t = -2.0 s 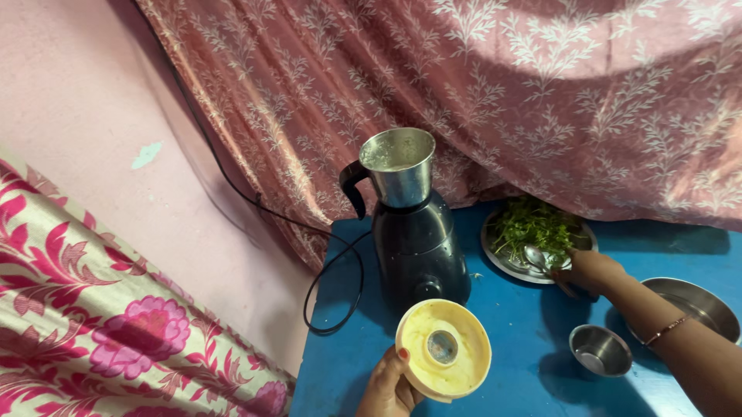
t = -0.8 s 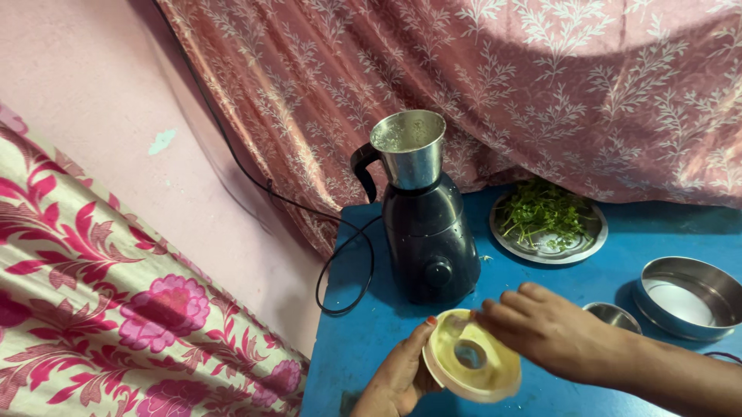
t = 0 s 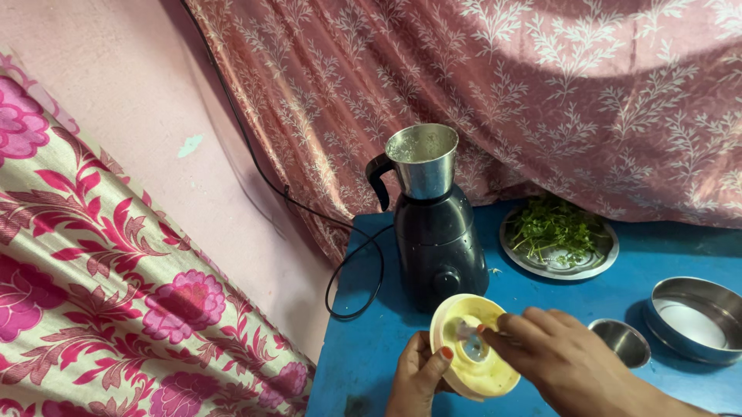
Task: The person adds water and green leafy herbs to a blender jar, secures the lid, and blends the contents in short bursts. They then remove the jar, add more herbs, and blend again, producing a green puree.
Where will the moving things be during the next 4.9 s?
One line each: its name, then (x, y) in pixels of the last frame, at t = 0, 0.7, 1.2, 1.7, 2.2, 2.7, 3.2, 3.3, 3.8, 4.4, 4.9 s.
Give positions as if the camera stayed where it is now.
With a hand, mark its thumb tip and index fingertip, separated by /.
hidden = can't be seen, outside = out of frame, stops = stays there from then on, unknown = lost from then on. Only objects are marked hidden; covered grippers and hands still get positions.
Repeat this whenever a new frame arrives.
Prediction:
cream plastic blender lid: (474, 345) (452, 328) (445, 315) (462, 325) (467, 332) (447, 330) (392, 308) (386, 283) (396, 119) (441, 106) (431, 102)
steel spoon: (475, 331) (489, 320) (479, 312) (476, 347) (466, 346) (476, 369) (420, 333) (400, 312) (407, 82) (465, 94) (453, 117)
left hand: (445, 348)/(448, 339) (446, 353)/(426, 333) (453, 357)/(422, 328) (454, 359)/(435, 332) (439, 365)/(439, 337) (404, 355)/(419, 316) (358, 344)/(377, 305) (353, 316)/(370, 283) (377, 147)/(377, 127) (418, 136)/(419, 107) (410, 131)/(412, 104)
right hand: (527, 364)/(486, 322) (533, 355)/(499, 313) (517, 348)/(489, 306) (518, 372)/(483, 335) (512, 383)/(473, 340) (518, 403)/(476, 358) (473, 374)/(428, 332) (452, 348)/(411, 312) (438, 116)/(420, 83) (488, 124)/(484, 96) (467, 136)/(467, 118)

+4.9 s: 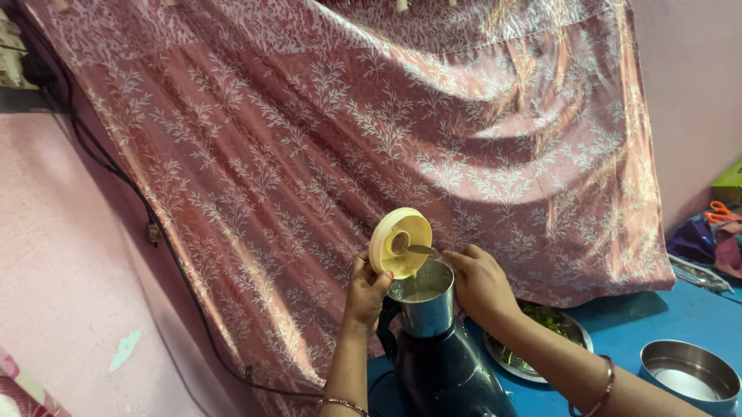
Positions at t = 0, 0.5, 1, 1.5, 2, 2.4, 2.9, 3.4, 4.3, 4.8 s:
cream plastic blender lid: (400, 243) (398, 246) (401, 248) (403, 247) (400, 242) (398, 242) (406, 246) (407, 249) (387, 242) outside
steel spoon: (434, 253) (427, 252) (409, 262) (406, 263) (429, 255) (408, 267) (421, 267) (430, 273) (456, 260) (563, 365)
left hand: (391, 272)/(380, 248) (388, 275)/(380, 251) (387, 277)/(379, 254) (391, 275)/(381, 252) (390, 271)/(381, 253) (389, 270)/(380, 253) (396, 275)/(384, 251) (396, 278)/(384, 252) (386, 262)/(372, 247) outside
right hand: (454, 266)/(445, 251) (450, 271)/(437, 253) (435, 277)/(418, 263) (437, 283)/(411, 264) (457, 276)/(439, 254) (439, 294)/(419, 268) (450, 283)/(433, 271) (462, 293)/(439, 273) (481, 279)/(470, 261) (634, 405)/(605, 376)

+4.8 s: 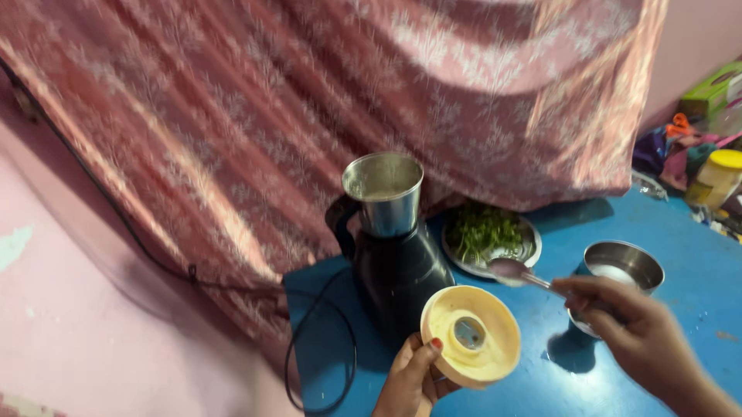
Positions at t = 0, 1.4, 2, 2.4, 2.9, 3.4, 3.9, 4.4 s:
cream plastic blender lid: (470, 335) (472, 374) (479, 374) (474, 365) (476, 368) (465, 357) (466, 353) (474, 354)
steel spoon: (533, 279) (508, 355) (508, 355) (508, 355) (508, 355) (507, 321) (514, 333) (520, 336)
small steel cup: (586, 324) (540, 306) (520, 297) (573, 311) (582, 321) stops
left hand: (435, 338)/(445, 332) (432, 362)/(454, 363) (437, 361)/(458, 362) (441, 360)/(451, 362) (435, 365)/(456, 359) (430, 356)/(449, 351) (429, 351)/(449, 353) (446, 364)/(452, 349)
right hand: (583, 312)/(562, 286) (537, 332)/(545, 282) (516, 328)/(522, 272) (557, 334)/(584, 293) (571, 332)/(574, 292) (532, 336)/(529, 322) (571, 359)/(541, 328) (586, 371)/(543, 340)

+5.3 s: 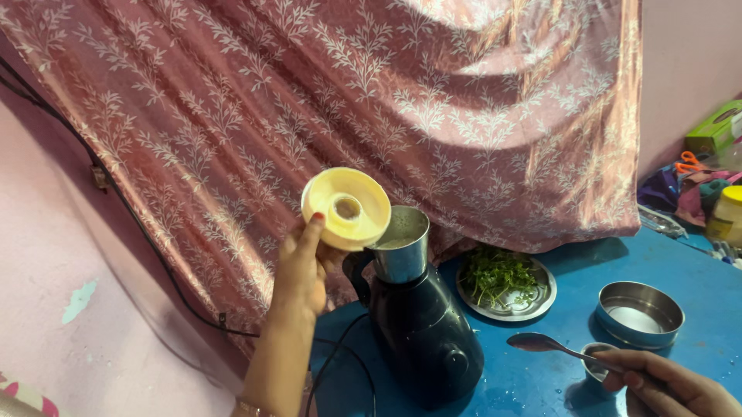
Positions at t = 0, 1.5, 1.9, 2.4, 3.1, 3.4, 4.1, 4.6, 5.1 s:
cream plastic blender lid: (345, 208) (402, 228) (408, 224) (406, 230) stops
steel spoon: (566, 351) (576, 368) (548, 377) (515, 325) (519, 317) stops
left hand: (317, 218)/(327, 215) (393, 254)/(389, 229) (413, 198)/(401, 184) (422, 210)/(407, 207) stops
right hand: (632, 379)/(611, 361) (636, 400)/(617, 376) (590, 395)/(570, 388) (522, 328)/(518, 328) (445, 384)/(435, 353) (452, 385)/(436, 362) (453, 384)/(436, 359) (457, 384)/(440, 357) (449, 400)/(437, 354)

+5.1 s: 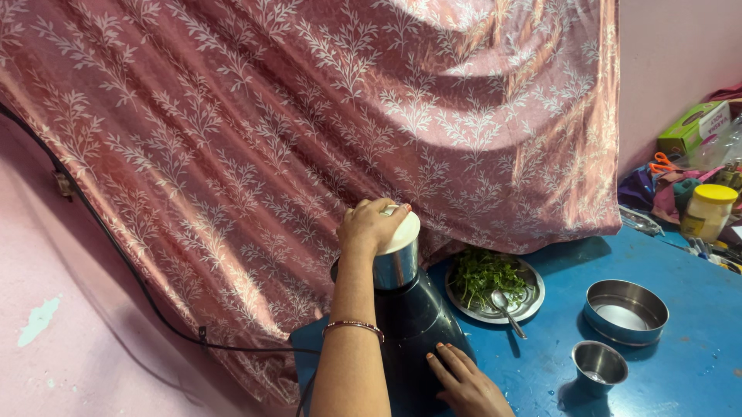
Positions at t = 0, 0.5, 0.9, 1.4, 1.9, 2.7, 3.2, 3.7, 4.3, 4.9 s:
cream plastic blender lid: (394, 228) (394, 229) (394, 229) (397, 229) (394, 230) (376, 229) (376, 219) (369, 218) stops
left hand: (410, 209)/(393, 205) (410, 209)/(394, 205) (410, 209)/(394, 207) (411, 208)/(395, 204) (393, 211)/(380, 199) (377, 196)/(346, 187) (349, 201)/(331, 194) (332, 210)/(331, 218) (320, 214)/(324, 234) (319, 212)/(324, 230)
right hand: (441, 397)/(428, 353) (443, 390)/(434, 352) (453, 402)/(434, 350) (498, 415)/(490, 367) (499, 415)/(484, 385) (473, 384)/(464, 369) (421, 223)/(395, 205) (408, 240)/(365, 217) (394, 235)/(366, 217) (391, 230)/(364, 202)

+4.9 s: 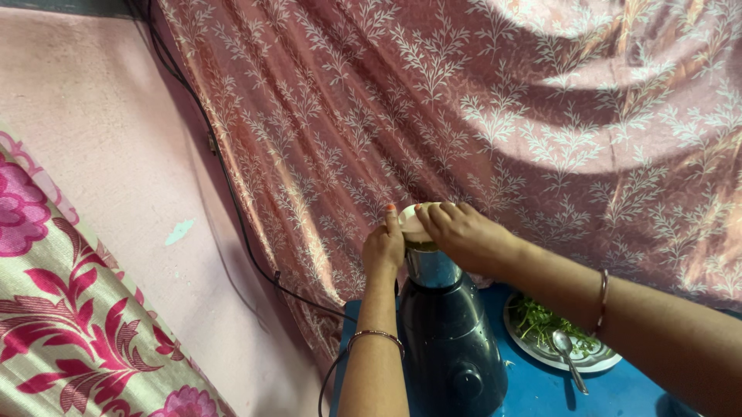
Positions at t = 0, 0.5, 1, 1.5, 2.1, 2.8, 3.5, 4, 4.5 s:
cream plastic blender lid: (424, 221) (429, 200) (423, 223) (430, 229) (442, 223) stops
left hand: (389, 207)/(397, 225) (382, 207)/(394, 218) (383, 204)/(392, 218) (406, 220)/(402, 216) (441, 205)/(441, 196) stops
right hand: (445, 240)/(427, 207) (457, 199)/(431, 168) (457, 239)/(424, 210) (440, 259)/(427, 225) (448, 339)/(441, 311) (459, 395)/(451, 358) (459, 396)/(451, 358) (478, 400)/(447, 365) (481, 402)/(448, 363)

